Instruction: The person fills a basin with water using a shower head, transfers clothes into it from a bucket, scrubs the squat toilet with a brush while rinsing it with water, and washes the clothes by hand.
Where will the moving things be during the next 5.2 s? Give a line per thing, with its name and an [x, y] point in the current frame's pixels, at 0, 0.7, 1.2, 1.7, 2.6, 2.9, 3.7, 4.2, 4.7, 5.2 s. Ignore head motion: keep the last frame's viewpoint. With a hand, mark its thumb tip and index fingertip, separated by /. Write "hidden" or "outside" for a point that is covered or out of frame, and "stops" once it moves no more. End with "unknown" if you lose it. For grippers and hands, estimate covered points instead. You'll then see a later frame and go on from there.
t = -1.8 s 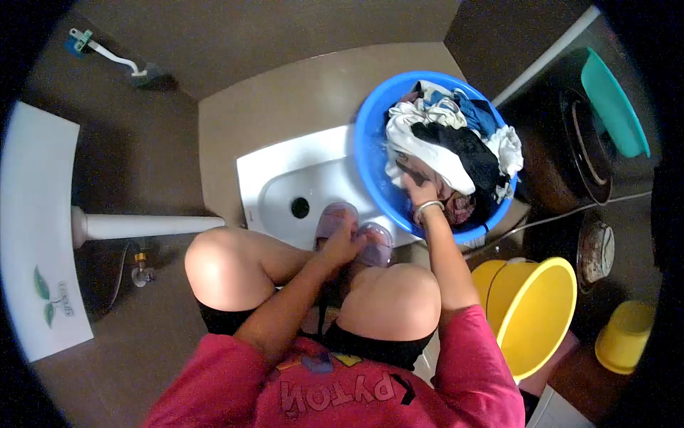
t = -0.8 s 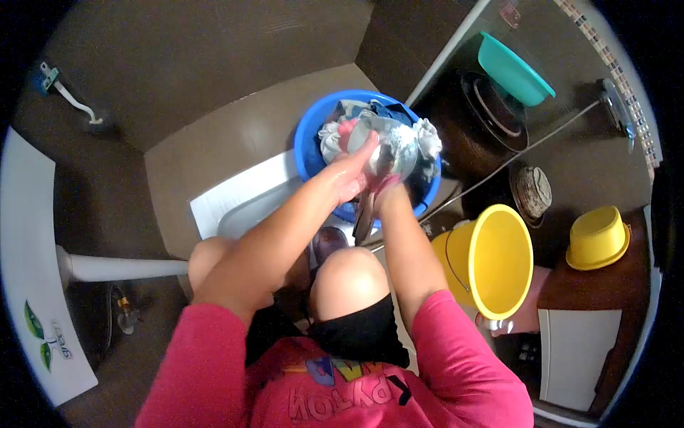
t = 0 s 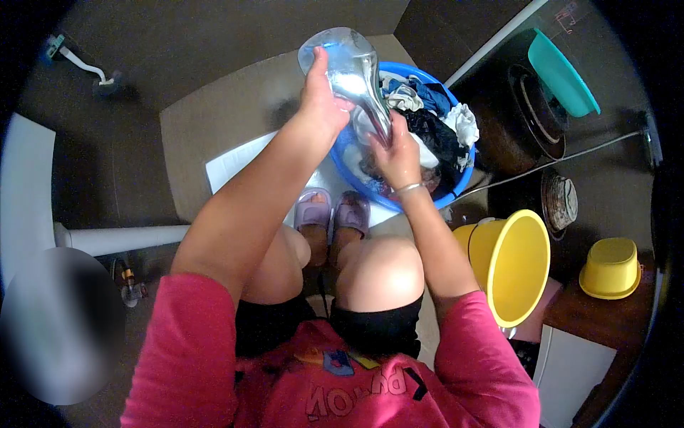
chrome shower head: [353, 83] [386, 126] [359, 94] [363, 94] [394, 86] [399, 119] [378, 188] [397, 216] [548, 351] [562, 305]
left hand: [313, 49]/[343, 57] [376, 86]/[387, 101] [322, 62]/[349, 72] [343, 60]/[370, 61] [411, 119]/[411, 133] [419, 171]/[405, 184] [295, 122]/[298, 131] [213, 218]/[220, 221] [230, 161]/[238, 161] [511, 206]/[503, 195]
right hand: [371, 137]/[385, 114] [434, 75]/[414, 59] [362, 131]/[383, 119] [357, 135]/[365, 120] [425, 101]/[403, 92] [439, 75]/[397, 67] [392, 217]/[399, 188] [404, 250]/[412, 233] [524, 343]/[524, 350] [541, 311]/[539, 320]

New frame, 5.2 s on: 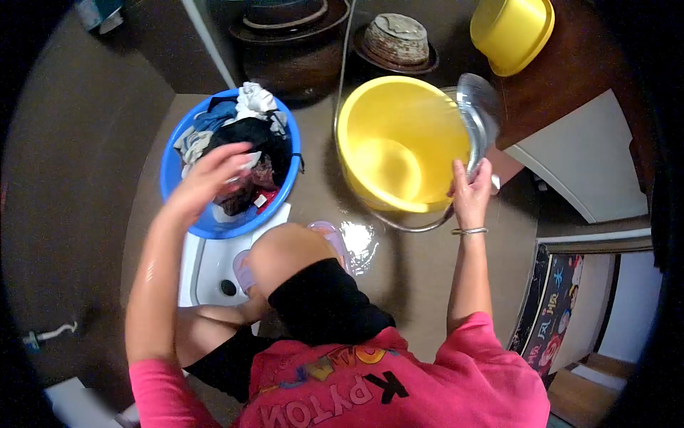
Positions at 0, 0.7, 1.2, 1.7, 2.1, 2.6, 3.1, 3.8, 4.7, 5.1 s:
chrome shower head: [477, 126] [495, 163] [434, 89] [402, 96] [435, 126] [393, 125] [413, 78] [258, 112] [208, 135] [193, 149]
large yellow bucket: [401, 147] [401, 147] [401, 147] [401, 147] [401, 147] [401, 147] [411, 149] [437, 231] [415, 236] [397, 190]
left hand: [242, 161]/[248, 151] [363, 120]/[361, 89] [372, 123]/[361, 85] [355, 118]/[335, 103] [401, 134]/[396, 140] [375, 150]/[352, 141] [415, 109]/[394, 113] [260, 143]/[251, 146] [220, 150]/[223, 154] [206, 159]/[212, 164]
right hand: [457, 160]/[469, 168] [482, 201]/[493, 203] [434, 116]/[438, 124] [415, 130]/[419, 132] [409, 172]/[426, 152] [406, 109]/[389, 98] [411, 198]/[408, 182] [471, 229]/[467, 228] [350, 311]/[355, 293] [346, 229]/[349, 217]

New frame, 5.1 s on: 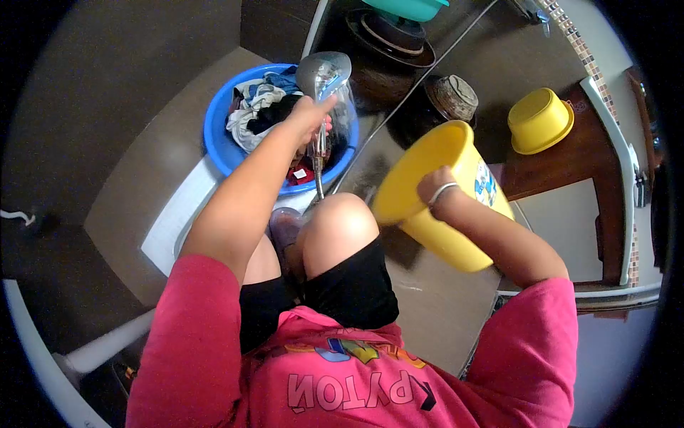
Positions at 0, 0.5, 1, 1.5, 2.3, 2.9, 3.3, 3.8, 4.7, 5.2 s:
chrome shower head: [324, 83] [344, 84] [452, 104] hidden hidden hidden [481, 129] [341, 46] [278, 51] [246, 79]
large yellow bucket: [447, 196] [435, 177] [433, 159] stops
left hand: [337, 97]/[325, 107] [362, 96]/[361, 105] [404, 96]/[394, 97] [295, 107]/[285, 109] [250, 181]/[247, 183] [253, 183]/[251, 184] [238, 176]/[237, 180] [188, 124]/[193, 125] [163, 108]/[168, 112] [173, 108]/[178, 111]
right hand: [428, 201]/[430, 194] [436, 221]/[441, 207] [436, 139]/[430, 143] [427, 162]/[421, 159] [365, 119]/[367, 101] [428, 165]/[428, 169] [472, 153]/[477, 150] [328, 81]/[336, 85] [279, 74]/[288, 77] [263, 102]/[273, 101]

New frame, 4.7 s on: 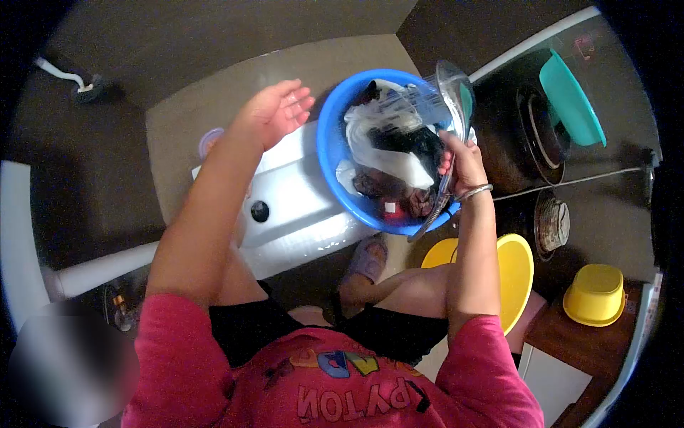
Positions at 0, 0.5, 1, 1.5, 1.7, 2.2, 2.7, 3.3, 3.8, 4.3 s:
chrome shower head: [455, 105] [407, 113] [404, 102] [385, 121] [379, 121] [247, 91] [209, 91] [263, 43] [255, 47] [253, 66]
white-handled toilet brush: [64, 75] [64, 75] [64, 75] [64, 75] [64, 75] [64, 75] [64, 75] [64, 75] [76, 52] hidden
left hand: [296, 81]/[298, 86] [307, 88]/[311, 92] [299, 85]/[307, 88] [376, 93]/[394, 94] [373, 97]/[393, 111] [171, 154]/[181, 154] [93, 162]/[69, 152] unknown
right hand: [441, 133]/[447, 140] [410, 155]/[418, 157] [397, 139]/[403, 141] [391, 172]/[394, 167] [385, 174]/[385, 167] [246, 154]/[254, 146] [222, 170]/[228, 161] [260, 113]/[263, 103] [254, 108]/[260, 97] [263, 121]/[265, 110]

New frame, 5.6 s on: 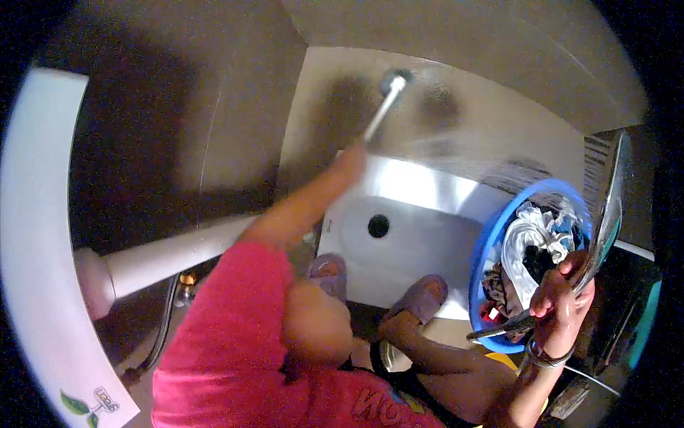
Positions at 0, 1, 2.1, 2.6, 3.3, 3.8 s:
chrome shower head: [607, 214] [606, 251] [591, 302] [601, 298] [592, 302] [595, 300]
white-handled toilet brush: [384, 109] [430, 185] [305, 270] [368, 169] [319, 236] [322, 275]
left hand: [355, 136]/[354, 127] [383, 223]/[383, 215] [274, 298]/[277, 302] [344, 221]/[341, 213] [286, 263]/[281, 260] [277, 294]/[276, 289]
right hand: [560, 270]/[565, 264] [584, 299]/[600, 284] [573, 336]/[574, 330] [574, 335]/[577, 326] [575, 334]/[578, 324] [574, 338]/[582, 321]

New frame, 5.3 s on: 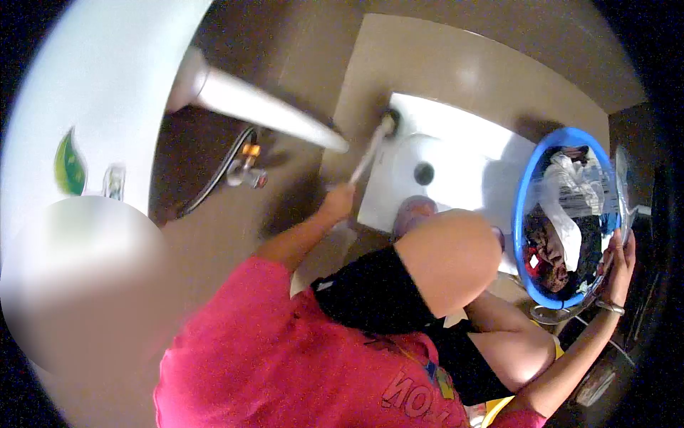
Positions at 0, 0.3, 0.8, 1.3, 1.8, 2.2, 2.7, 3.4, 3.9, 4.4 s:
chrome shower head: [625, 195] [614, 187] [621, 181] [627, 191] [620, 176] [619, 181] [612, 179] [617, 186] [613, 178] [608, 185]
white-handled toilet brush: [369, 153] [345, 147] [370, 29] [471, 51] [510, 96] [480, 114] [463, 137] [480, 165] [422, 162] [472, 205]
left hand: [351, 191]/[348, 196] [355, 175]/[357, 189] [383, 61]/[378, 63] [463, 71]/[456, 77] [485, 109]/[477, 112] [446, 120]/[433, 122] [426, 142]/[411, 140] [452, 165]/[449, 162] [407, 192]/[399, 185] [439, 200]/[437, 199]
right hand: [618, 232]/[619, 227] [611, 221]/[618, 211] [620, 215]/[631, 205] [621, 216]/[631, 210] [619, 204]/[633, 194] [618, 208]/[630, 199] [614, 204]/[626, 193] [614, 215]/[626, 204] [611, 208]/[622, 198] [606, 209]/[617, 197]

